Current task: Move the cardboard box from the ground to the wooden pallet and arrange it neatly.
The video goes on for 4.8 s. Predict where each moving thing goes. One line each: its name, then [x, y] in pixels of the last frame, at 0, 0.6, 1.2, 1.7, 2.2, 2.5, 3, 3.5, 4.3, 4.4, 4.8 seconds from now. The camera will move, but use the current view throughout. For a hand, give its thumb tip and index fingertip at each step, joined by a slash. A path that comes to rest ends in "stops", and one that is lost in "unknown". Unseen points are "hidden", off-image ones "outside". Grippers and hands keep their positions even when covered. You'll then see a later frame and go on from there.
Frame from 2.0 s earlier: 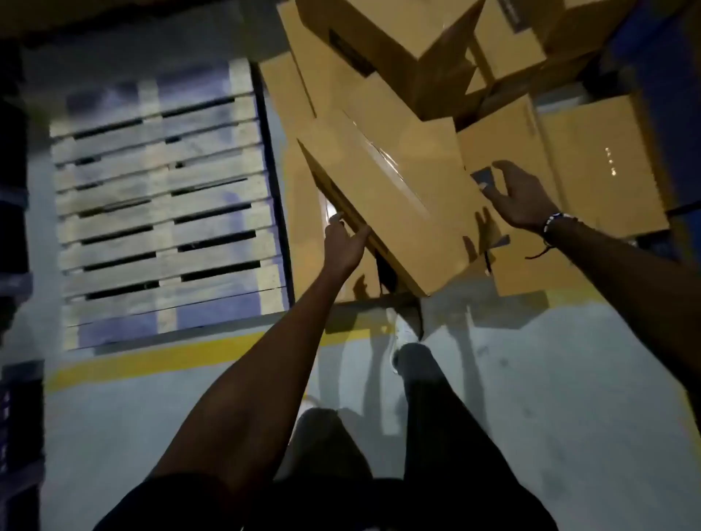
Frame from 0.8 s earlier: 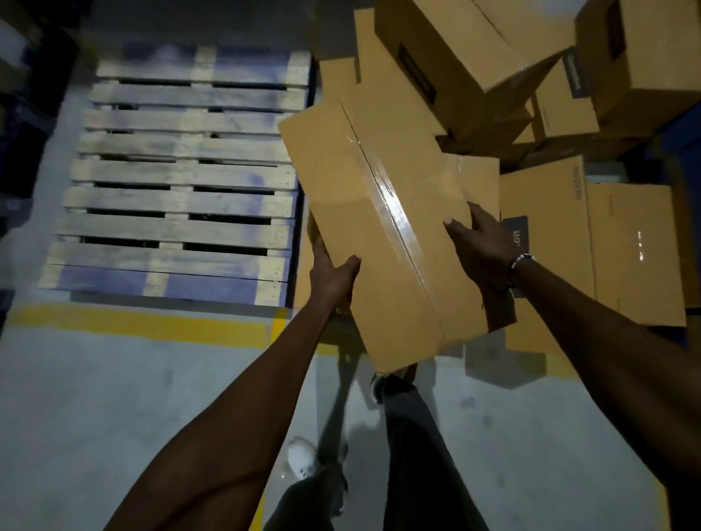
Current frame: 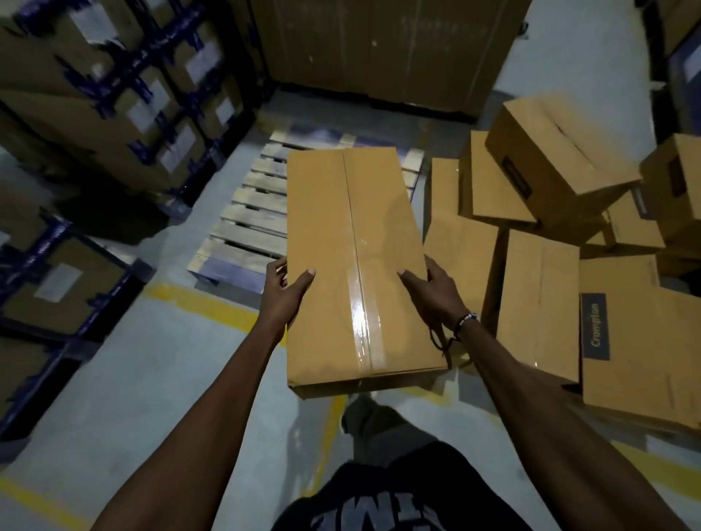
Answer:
taped brown cardboard box: [356, 266] [354, 187] [355, 147] [370, 156] [384, 177] [384, 184] [385, 186] [384, 182] [385, 176] stops
left hand: [315, 269]/[292, 261] [318, 172]/[308, 163] [317, 132]/[307, 129] [341, 147]/[335, 144] [360, 180]/[354, 172] [362, 188]/[355, 181] [364, 186]/[358, 179] [353, 204]/[350, 202] [353, 201]/[349, 197] [354, 199]/[349, 196] [367, 193]/[364, 188]
right hand: [404, 270]/[411, 255] [393, 171]/[410, 169] [371, 138]/[396, 138] [384, 156]/[403, 156] [394, 188]/[410, 185] [395, 195]/[409, 190] [395, 195]/[410, 192] [394, 210]/[402, 215] [396, 211]/[403, 212] [398, 209]/[408, 211] [404, 205]/[414, 208]

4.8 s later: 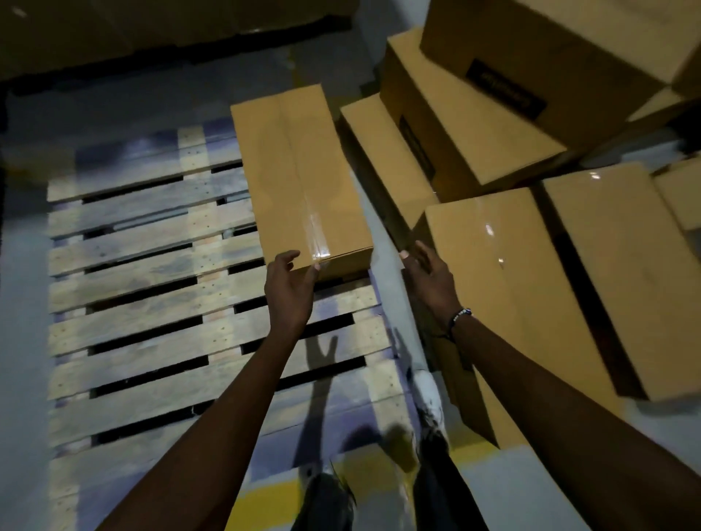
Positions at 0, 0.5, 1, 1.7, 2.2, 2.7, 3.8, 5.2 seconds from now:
taped brown cardboard box: [515, 307] [515, 307] [502, 307] [510, 318] [442, 329] [90, 351] [151, 191] [195, 212]
left hand: [315, 265]/[299, 254] [452, 327]/[431, 312] [497, 327]/[453, 311] [491, 354]/[460, 329] [390, 401]/[356, 355] outside [87, 205]/[72, 189] [173, 274]/[154, 257]
right hand: [403, 253]/[414, 241] [591, 316]/[594, 304] [595, 315]/[600, 301] [588, 333]/[594, 300] [541, 370]/[566, 305] [118, 388]/[182, 290] [180, 187]/[204, 162] [255, 278]/[264, 245]

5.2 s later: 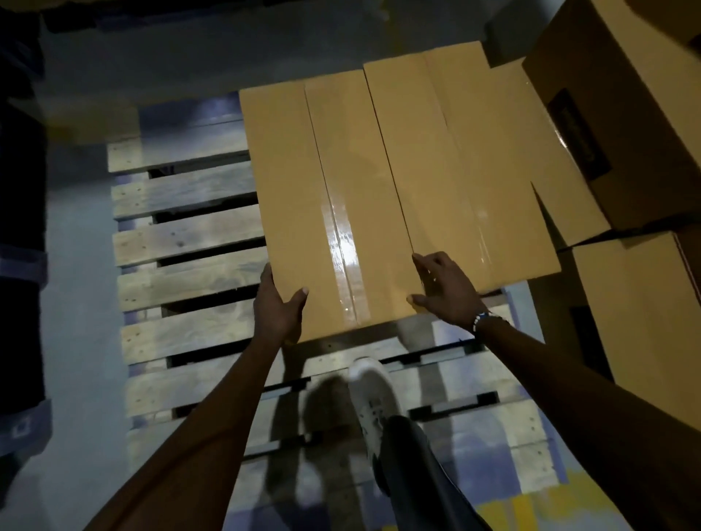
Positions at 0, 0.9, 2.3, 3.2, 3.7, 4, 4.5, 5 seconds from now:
left hand: [307, 289]/[277, 263] [309, 305]/[275, 285] [305, 308]/[274, 287] [310, 308]/[277, 287] [278, 372]/[258, 338] unknown
right hand: [410, 302]/[417, 257] [425, 318]/[423, 280] [421, 313]/[421, 276] [431, 314]/[425, 276] [540, 396]/[549, 340] outside unknown

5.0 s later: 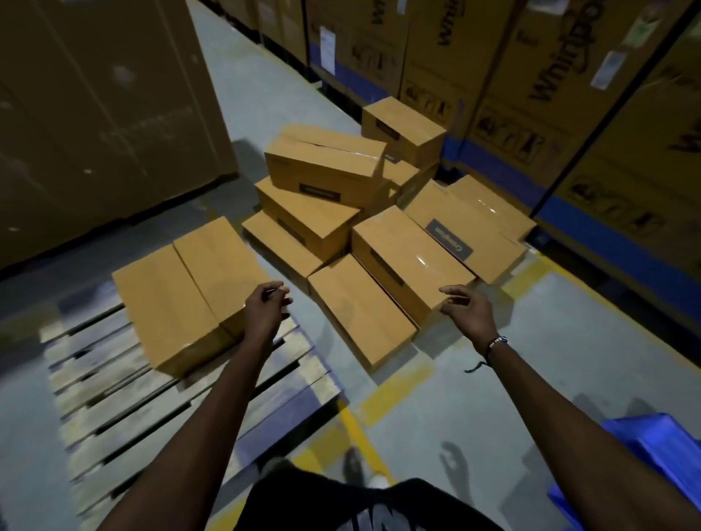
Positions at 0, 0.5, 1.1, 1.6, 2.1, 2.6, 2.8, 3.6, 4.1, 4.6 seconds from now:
taped brown cardboard box: [409, 261] [409, 261] [409, 261] [409, 261] [407, 261] [401, 266] [401, 266] [400, 242] [395, 252] [344, 346]
left hand: [283, 289]/[284, 287] [351, 246]/[352, 245] [400, 222]/[398, 225] [400, 238]/[391, 241] [406, 258]/[386, 254] [396, 266]/[378, 259] [396, 265]/[372, 260] [397, 240]/[369, 238] [397, 261]/[359, 267] [361, 389]/[305, 427]
right hand: [442, 309]/[441, 294] [467, 258]/[468, 246] [474, 218]/[473, 207] [446, 229]/[442, 220] [435, 246]/[431, 235] [425, 249]/[423, 238] [424, 248]/[422, 238] [431, 221]/[424, 209] [428, 216]/[413, 199] [372, 295]/[343, 266]

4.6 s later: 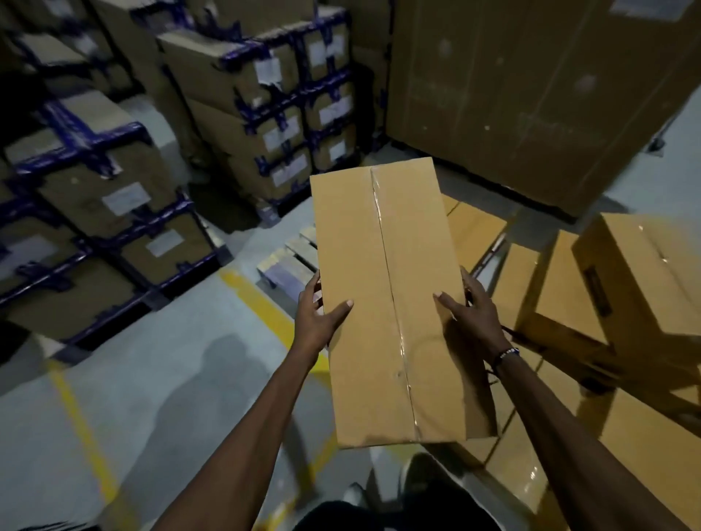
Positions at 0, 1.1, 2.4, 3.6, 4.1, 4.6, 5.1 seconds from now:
taped brown cardboard box: [394, 304] [319, 168] [336, 157] [370, 204] [371, 205] [368, 199] [369, 198]
left hand: [353, 300]/[322, 271] [285, 153]/[271, 141] [322, 142]/[323, 132] [359, 193]/[358, 186] [359, 196]/[357, 190] [341, 211]/[339, 205] [336, 213]/[335, 207]
right hand: [438, 295]/[456, 266] [344, 151]/[359, 140] [352, 152]/[367, 151] [381, 206]/[390, 208] [379, 214]/[391, 211] [359, 233]/[373, 228] [357, 237]/[372, 228]

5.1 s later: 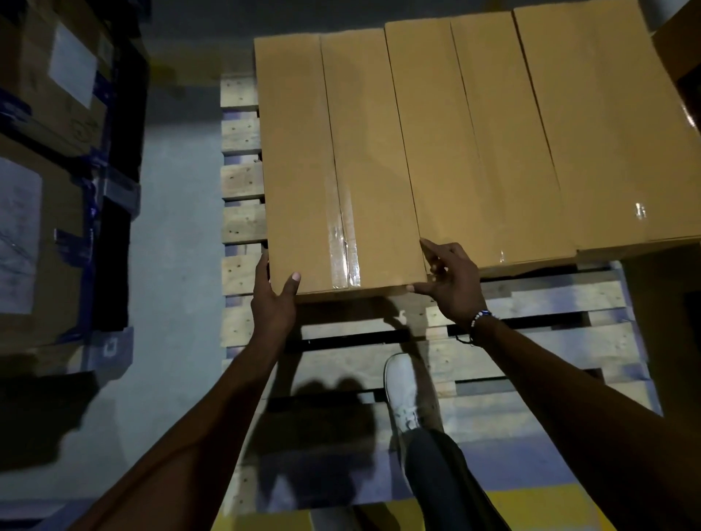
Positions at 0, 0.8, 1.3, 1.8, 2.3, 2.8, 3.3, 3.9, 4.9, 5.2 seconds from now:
left hand: [295, 272]/[267, 253] [298, 268]/[267, 247] [298, 270]/[267, 248] [307, 274]/[280, 250] [329, 300]/[287, 240] unknown
right hand: [411, 292]/[425, 241] [429, 281]/[422, 240] [428, 261]/[422, 255] [444, 276]/[422, 243] [589, 309]/[577, 253] unknown

